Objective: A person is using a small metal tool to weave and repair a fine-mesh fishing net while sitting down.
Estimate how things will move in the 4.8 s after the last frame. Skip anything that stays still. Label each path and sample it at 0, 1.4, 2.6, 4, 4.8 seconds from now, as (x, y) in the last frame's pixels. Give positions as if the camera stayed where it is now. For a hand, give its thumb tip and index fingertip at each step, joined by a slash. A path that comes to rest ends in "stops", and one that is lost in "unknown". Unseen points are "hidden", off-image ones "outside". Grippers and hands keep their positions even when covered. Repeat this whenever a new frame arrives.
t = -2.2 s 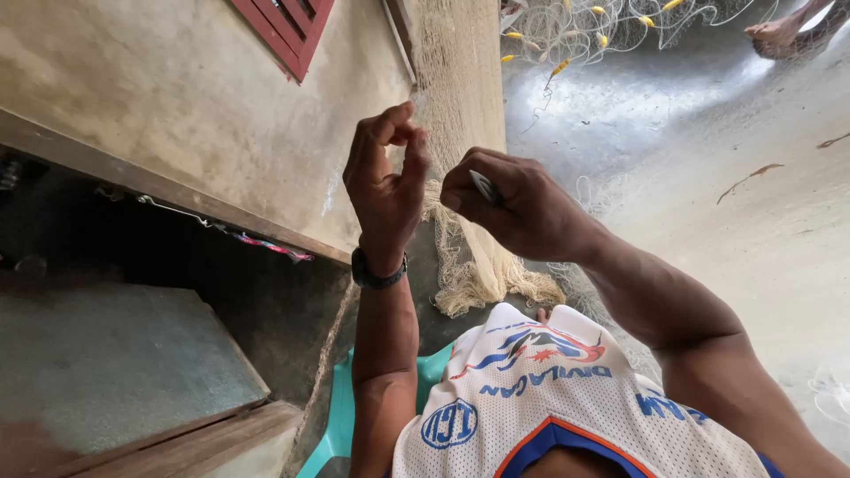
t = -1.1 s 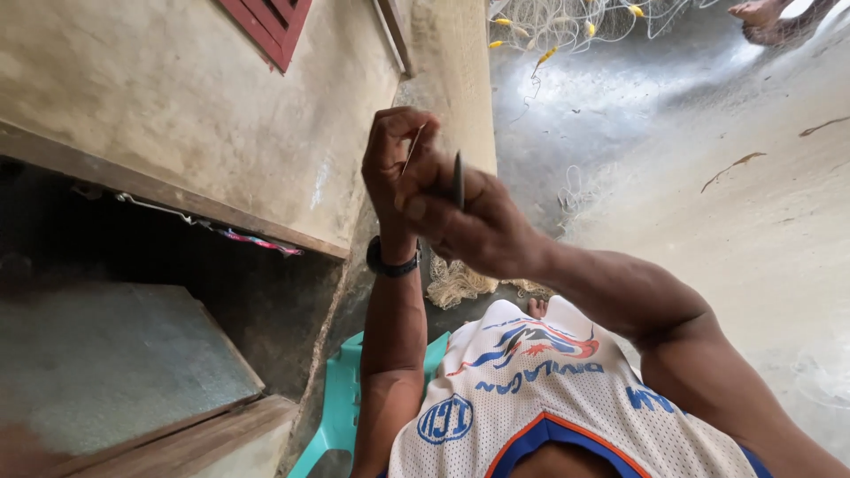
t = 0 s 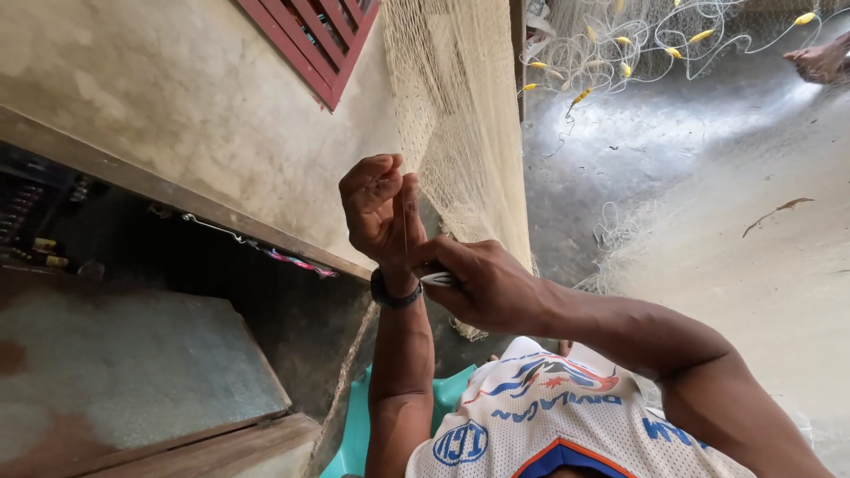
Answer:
gray pointed netting needle: (444, 279) (428, 140) (542, 213) (421, 180) (360, 222)
cream fine-mesh fishing net: (471, 146) (471, 206) (478, 179) (464, 216) (460, 129)
left hand: (413, 175)/(400, 180) (387, 174)/(375, 184) (415, 161)/(413, 164) (348, 184)/(371, 165) (372, 195)/(408, 183)
right hand: (422, 280)/(415, 266) (430, 148)/(421, 124) (542, 229)/(529, 212) (443, 190)/(425, 172) (379, 212)/(369, 208)

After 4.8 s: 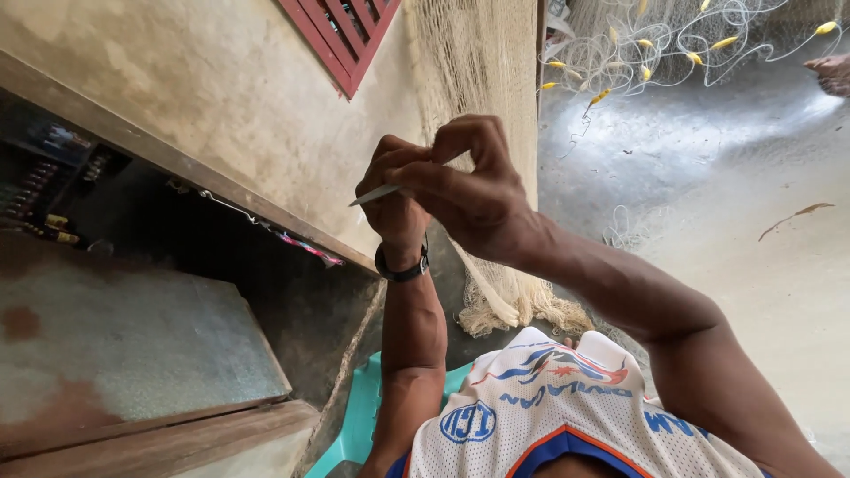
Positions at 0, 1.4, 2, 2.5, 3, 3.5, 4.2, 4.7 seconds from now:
gray pointed netting needle: (388, 190) (360, 306) (351, 365) (314, 376) (383, 356) (388, 397) (374, 392) (364, 388)
cream fine-mesh fishing net: (489, 106) (516, 159) (491, 168) (493, 165) (473, 175) (470, 180) (486, 164) (492, 153)
left hand: (397, 168)/(433, 159) (454, 155)/(423, 137) (391, 166)/(392, 157) (407, 169)/(386, 158) (369, 184)/(364, 182) (369, 183)/(368, 185) (391, 167)/(387, 162) (421, 158)/(410, 144)
right hand: (406, 182)/(398, 176) (366, 303)/(338, 279) (363, 342)/(330, 332) (331, 347)/(292, 325) (390, 338)/(392, 336) (387, 380)/(397, 371) (357, 380)/(364, 388) (375, 352)/(384, 354)

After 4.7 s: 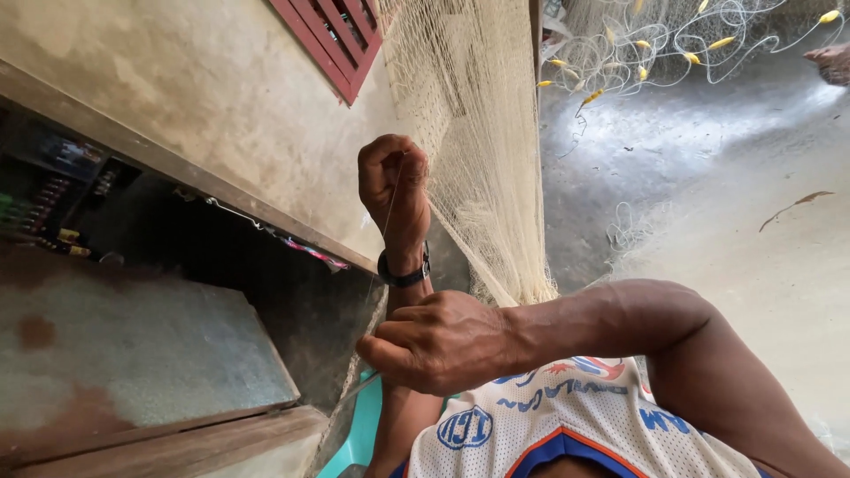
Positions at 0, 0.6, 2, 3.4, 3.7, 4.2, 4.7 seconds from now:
gray pointed netting needle: (364, 382) (448, 189) (455, 122) (472, 119) (467, 98) (450, 108) (448, 107)
cream fine-mesh fishing net: (485, 153) (458, 127) (488, 205) (512, 183) (508, 177) (503, 172) (502, 169)
left hand: (416, 159)/(405, 146) (379, 148)/(388, 155) (417, 127)/(421, 135) (413, 123)/(418, 132) (407, 126)/(410, 137) (391, 134)/(398, 141) (400, 132)/(405, 134)
right hand: (374, 347)/(383, 349) (470, 246)/(456, 225) (483, 128)/(471, 131) (483, 119)/(476, 107) (475, 86)/(477, 91) (462, 101)/(455, 94) (461, 103)/(453, 93)

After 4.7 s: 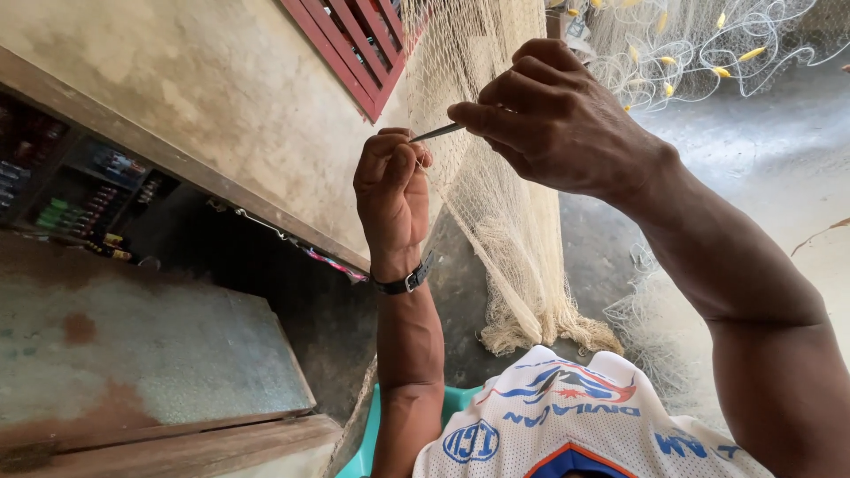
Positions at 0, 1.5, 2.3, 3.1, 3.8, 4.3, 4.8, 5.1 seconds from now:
gray pointed netting needle: (449, 129) (455, 132) (456, 138) (516, 191) (574, 180) (608, 174) (713, 196) (628, 302)
cream fine-mesh fishing net: (502, 186) (504, 193) (507, 193) (518, 141) (524, 154) (510, 159) (502, 159) (500, 162)
left hand: (406, 151)/(411, 153) (412, 150)/(421, 149) (418, 153)/(424, 146) (477, 141)/(477, 137) (467, 147)/(470, 144) (440, 164)/(446, 159) (417, 162)/(425, 162) (411, 162)/(420, 162)
right hand: (461, 125)/(453, 116) (473, 132)/(460, 119) (467, 138)/(460, 126) (523, 230)/(515, 209) (615, 197)/(605, 188) (555, 183)/(554, 182) (661, 205)/(654, 192) (586, 298)/(574, 305)

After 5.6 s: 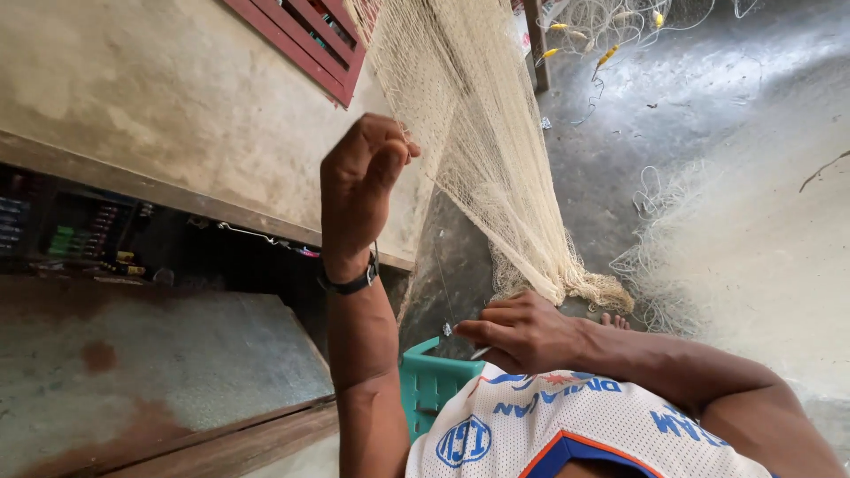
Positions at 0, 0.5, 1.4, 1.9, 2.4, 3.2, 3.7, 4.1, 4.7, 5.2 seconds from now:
gray pointed netting needle: (483, 352) (480, 366) (470, 367) (480, 166) (455, 116) (435, 106) (504, 108) (583, 109) (612, 164) (611, 234)
cream fine-mesh fishing net: (485, 146) (491, 138) (483, 159) (452, 169) (458, 194) (438, 196) (433, 191) (421, 203) (424, 204) (440, 205)
left hand: (394, 143)/(407, 151) (407, 110)/(412, 122) (413, 162)/(420, 156) (366, 188)/(366, 180) (343, 188)/(343, 192) (362, 165)/(368, 169) (358, 166)/(358, 171) (347, 178)/(345, 182) (346, 181)/(346, 186) (356, 174)/(360, 178)
right hand: (475, 347)/(457, 333) (479, 362)/(460, 347) (454, 364)/(436, 356) (443, 196)/(438, 144) (422, 134)/(422, 147) (391, 109)/(409, 124) (499, 56)/(495, 58) (562, 129)/(557, 132) (595, 161)/(596, 167) (587, 258)/(575, 256)

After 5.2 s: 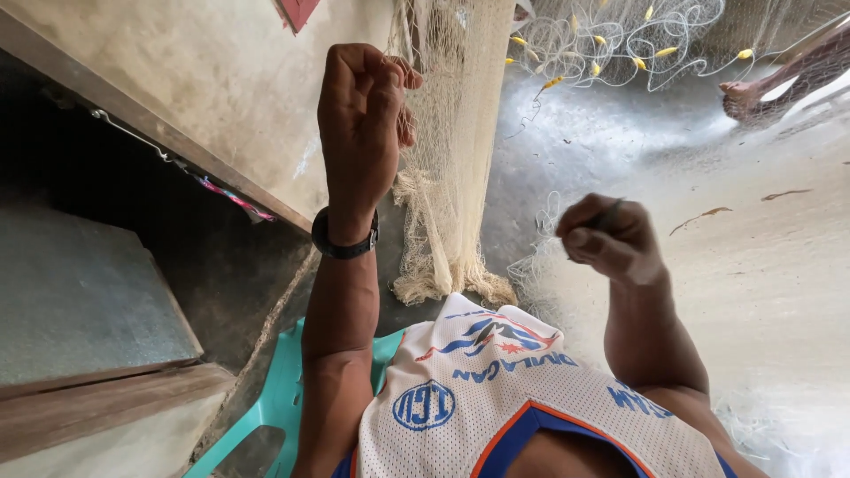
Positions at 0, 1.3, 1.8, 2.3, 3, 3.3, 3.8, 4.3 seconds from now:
gray pointed netting needle: (600, 219) (567, 257) (570, 231) (576, 296) (500, 216) (492, 250) hidden hidden
cream fine-mesh fishing net: (453, 146) (459, 143) (456, 141) (460, 138) (425, 172) (426, 169) (426, 181) (426, 181)
left hand: (387, 73)/(389, 79) (390, 65)/(391, 78) (391, 65)/(390, 71) (417, 79)/(402, 61) (349, 128)/(325, 144) (376, 76)/(343, 113) (296, 238)/(292, 236) (333, 355)/(336, 359)
right hand: (572, 238)/(560, 235) (532, 270)/(528, 268) (532, 244)/(523, 242) (558, 294)/(530, 269) (468, 246)/(476, 237) (473, 255)/(471, 246) (428, 289)/(434, 288) (563, 210)/(564, 190)

